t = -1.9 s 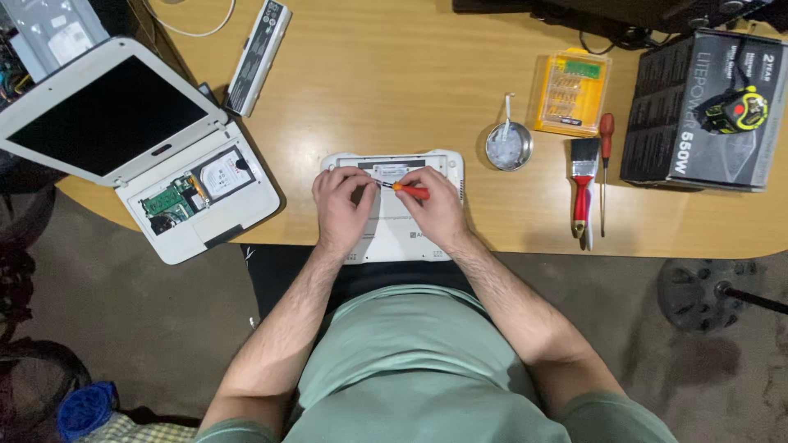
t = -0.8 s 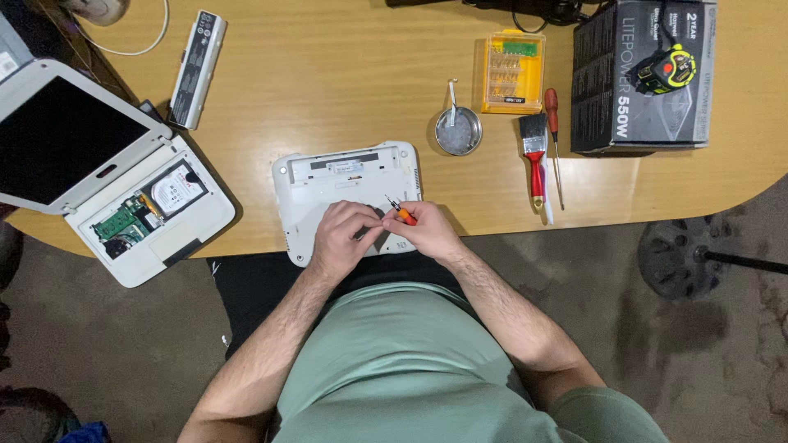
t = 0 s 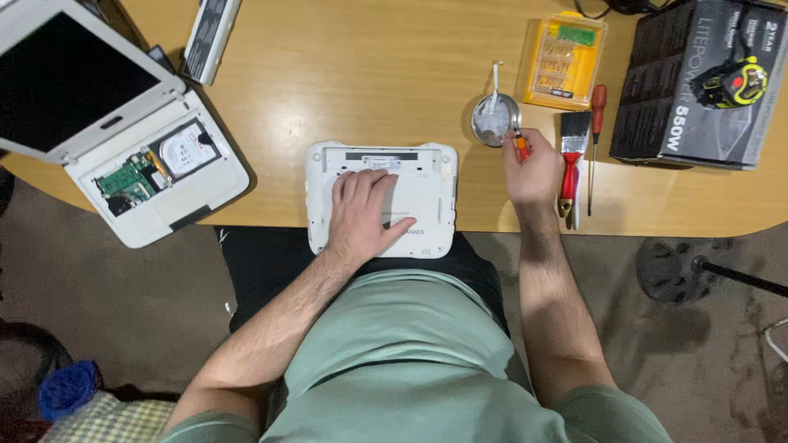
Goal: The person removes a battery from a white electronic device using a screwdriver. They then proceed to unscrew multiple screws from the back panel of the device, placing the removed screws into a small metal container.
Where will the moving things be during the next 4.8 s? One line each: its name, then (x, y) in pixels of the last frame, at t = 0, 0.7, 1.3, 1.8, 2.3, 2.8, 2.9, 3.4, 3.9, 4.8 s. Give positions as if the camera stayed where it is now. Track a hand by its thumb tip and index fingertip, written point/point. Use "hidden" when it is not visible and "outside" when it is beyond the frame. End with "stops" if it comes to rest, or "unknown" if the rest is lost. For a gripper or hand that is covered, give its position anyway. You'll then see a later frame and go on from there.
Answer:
orange-red precision screwdriver: (521, 144) (412, 155) (392, 154) (398, 152) (392, 155) (391, 155) (390, 154) (392, 155) stops
right hand: (506, 143)/(509, 138) (406, 154)/(406, 149) (402, 155)/(397, 159) (397, 157)/(401, 147) (395, 162)/(383, 142) (394, 153)/(397, 137) (389, 159)/(380, 137) (392, 160)/(382, 131) (388, 155)/(395, 139) (395, 166)/(391, 142)

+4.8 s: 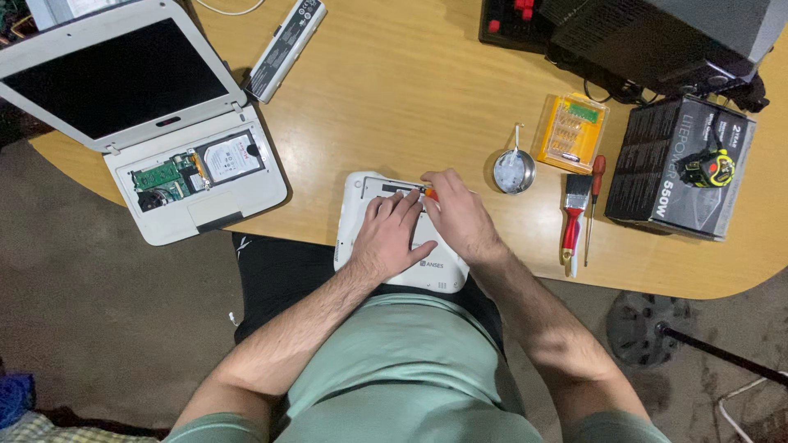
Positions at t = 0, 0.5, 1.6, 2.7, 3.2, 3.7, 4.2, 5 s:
orange-red precision screwdriver: (428, 192) (442, 203) (445, 209) (439, 198) (434, 191) (433, 192) (438, 194) (445, 199)
left hand: (434, 245)/(420, 206) (428, 234)/(416, 203) (422, 225)/(412, 207) stops
right hand: (425, 200)/(424, 178) (437, 203)/(439, 195) (434, 203)/(437, 203) (432, 197)/(433, 190) (428, 194)/(427, 187) (427, 194)/(426, 188) (421, 188)/(414, 176) (440, 201)/(439, 192)

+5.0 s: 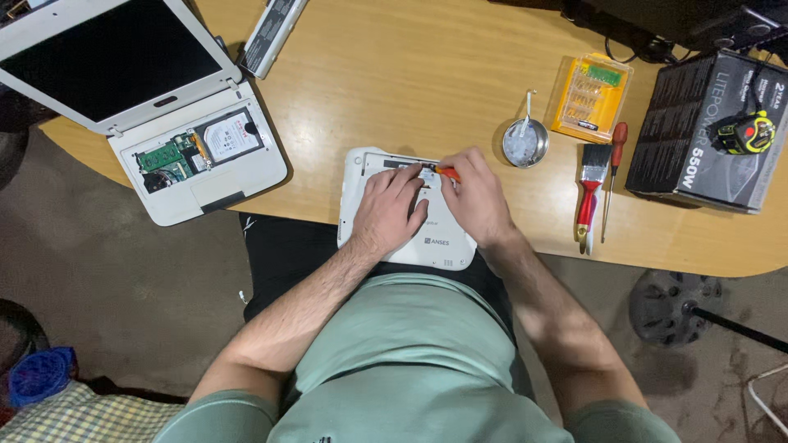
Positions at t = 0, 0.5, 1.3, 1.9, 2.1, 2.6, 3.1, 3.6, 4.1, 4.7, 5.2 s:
orange-red precision screwdriver: (448, 174) (448, 183) (460, 199) (465, 210) (511, 189) (525, 173) (460, 187) (455, 184) hidden hidden hidden
left hand: (427, 199)/(421, 182) (418, 193)/(414, 174) (439, 197)/(440, 198) (444, 207)/(451, 217) (440, 206)/(446, 207) (452, 222)/(447, 221) (431, 206)/(427, 182) stops
right hand: (443, 176)/(442, 166) (443, 186)/(443, 174) (442, 210)/(447, 190) (455, 207)/(457, 199) (499, 185)/(502, 181) (512, 168)/(524, 163) (454, 187)/(452, 181) (450, 184)/(450, 180) (438, 169)/(438, 171) (437, 168)/(437, 162) (438, 172)/(430, 155)

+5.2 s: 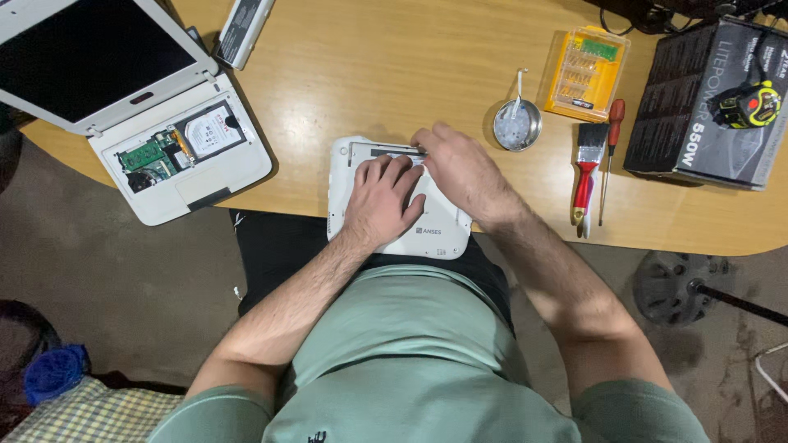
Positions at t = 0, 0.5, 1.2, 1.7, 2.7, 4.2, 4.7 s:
orange-red precision screwdriver: hidden (428, 155) (428, 161) (429, 166) (452, 169) (456, 193) (471, 183)
left hand: (421, 196)/(420, 170) (422, 196)/(421, 170) (422, 196)/(420, 170) (421, 196)/(421, 170) (421, 195)/(417, 171) (433, 197)/(432, 197) (436, 201)/(430, 199)
right hand: (427, 159)/(418, 142) (429, 158)/(417, 140) (431, 162)/(426, 149) (430, 165)/(429, 140) (448, 174)/(448, 163) (438, 198)/(439, 192) (457, 179)/(459, 186)

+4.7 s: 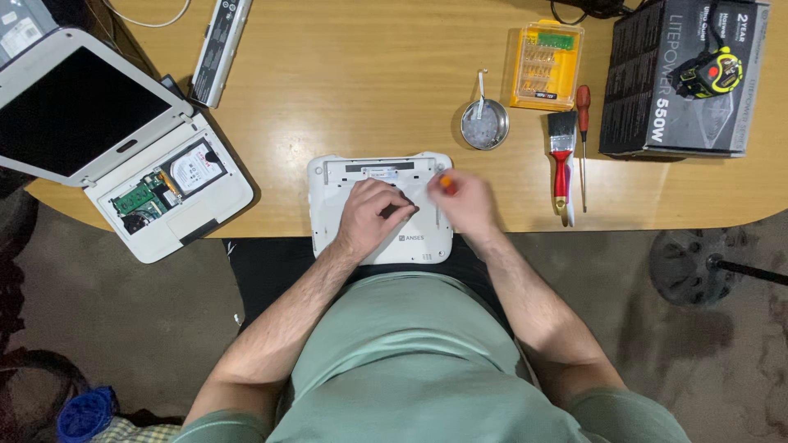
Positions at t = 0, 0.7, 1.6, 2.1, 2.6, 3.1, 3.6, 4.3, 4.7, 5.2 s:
orange-red precision screwdriver: (447, 185) (429, 170) (348, 170) (339, 171) (335, 171) (330, 171) (326, 171) (329, 172) (328, 173) hidden
left hand: (413, 206)/(406, 205) (338, 188)/(309, 153) (340, 187)/(309, 153) (341, 187)/(312, 152) (340, 186)/(315, 155) (348, 187)/(316, 153) stops
right hand: (432, 183)/(436, 189) (423, 174)/(418, 162) (347, 175)/(341, 169) (341, 176)/(335, 165) (326, 176)/(310, 159) (325, 170)/(331, 157) (329, 172)/(318, 157) (330, 171)/(318, 155) (330, 175)/(316, 159) (332, 164)/(332, 156)

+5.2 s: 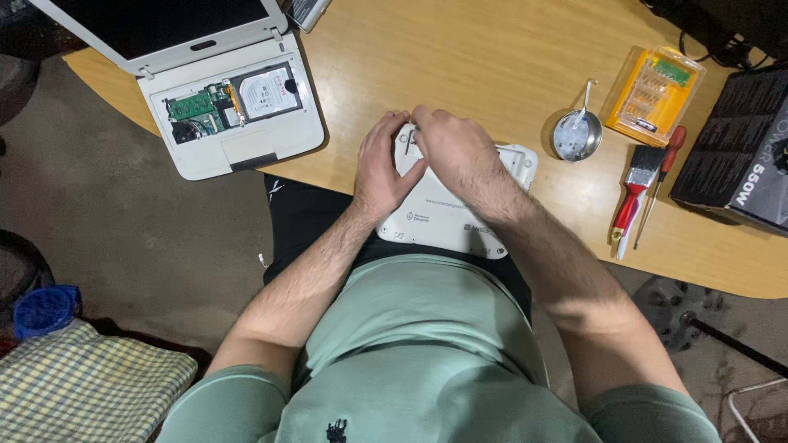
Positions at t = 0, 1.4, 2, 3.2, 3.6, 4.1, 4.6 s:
orange-red precision screwdriver: hidden (466, 156) (484, 185) (587, 152) (565, 184) (530, 176) (519, 166)
left hand: (426, 162)/(404, 116) (429, 152)/(428, 151) (465, 185)/(462, 182) (465, 190)/(456, 157) (425, 168)/(415, 130) (474, 209)/(484, 175) (490, 199)/(494, 165)
right hand: (422, 135)/(422, 126) (476, 159)/(467, 148) (471, 190)/(474, 182) (577, 150)/(581, 148) (555, 181)/(551, 183) (519, 173)/(526, 168) (509, 163)/(515, 158)

